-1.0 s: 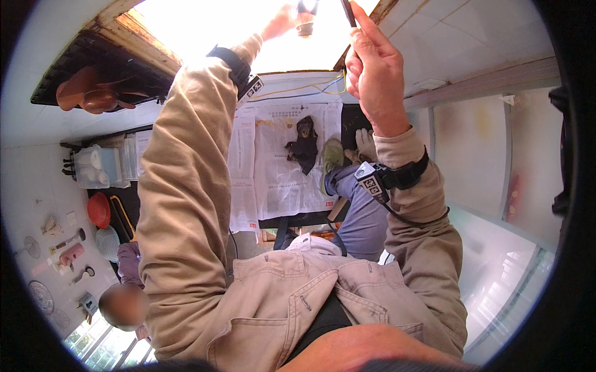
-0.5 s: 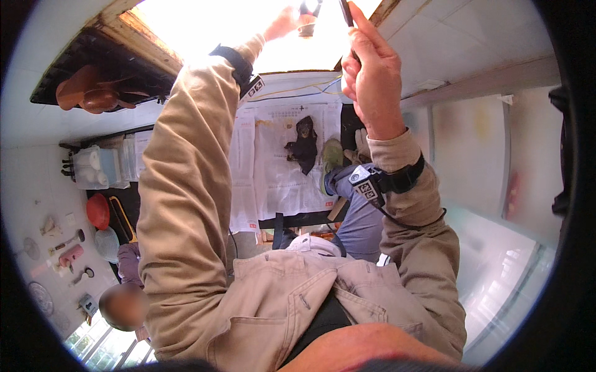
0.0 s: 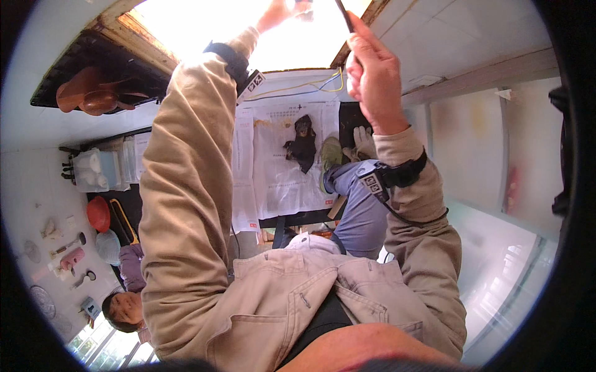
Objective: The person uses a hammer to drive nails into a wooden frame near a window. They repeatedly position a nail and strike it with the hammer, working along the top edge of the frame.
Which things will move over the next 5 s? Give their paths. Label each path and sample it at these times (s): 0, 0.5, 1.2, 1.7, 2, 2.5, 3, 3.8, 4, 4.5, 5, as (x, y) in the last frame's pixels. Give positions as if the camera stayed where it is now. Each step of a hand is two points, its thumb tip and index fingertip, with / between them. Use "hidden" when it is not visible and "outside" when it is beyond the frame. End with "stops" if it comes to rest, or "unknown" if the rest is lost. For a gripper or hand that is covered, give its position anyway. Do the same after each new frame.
hammer with dark handle: (347, 21) (352, 21) (350, 20) (351, 21) (350, 21) (349, 21) (349, 21) (347, 19) (339, 19) (362, 47) (364, 37)
small dark metal tool: (304, 8) (309, 17) (310, 17) (311, 17) (311, 17) (312, 18) (311, 17) (313, 17) (312, 16) (316, 11) (318, 18)
left hand: (308, 8)/(304, 9) (313, 18)/(309, 19) (313, 19)/(310, 19) (313, 18)/(310, 19) (314, 19)/(310, 19) (315, 18)/(311, 18) (315, 18)/(311, 18) (320, 20)/(318, 19) (319, 19)/(318, 17) (313, 10)/(312, 11) (325, 19)/(320, 20)
right hand: (352, 37)/(341, 20) (360, 36)/(351, 16) (358, 35)/(348, 17) (358, 37)/(350, 17) (357, 36)/(348, 17) (355, 36)/(347, 17) (355, 37)/(347, 17) (348, 39)/(341, 21) (344, 41)/(337, 23) (377, 77)/(368, 56) (377, 67)/(368, 46)

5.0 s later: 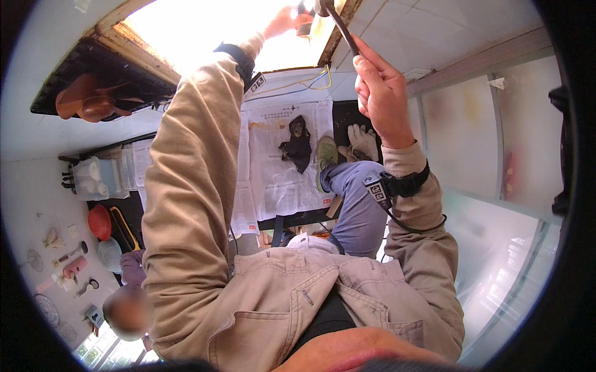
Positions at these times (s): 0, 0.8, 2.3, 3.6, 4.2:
hammer with dark handle: (345, 33) hidden (337, 8) (334, 21) (334, 35)

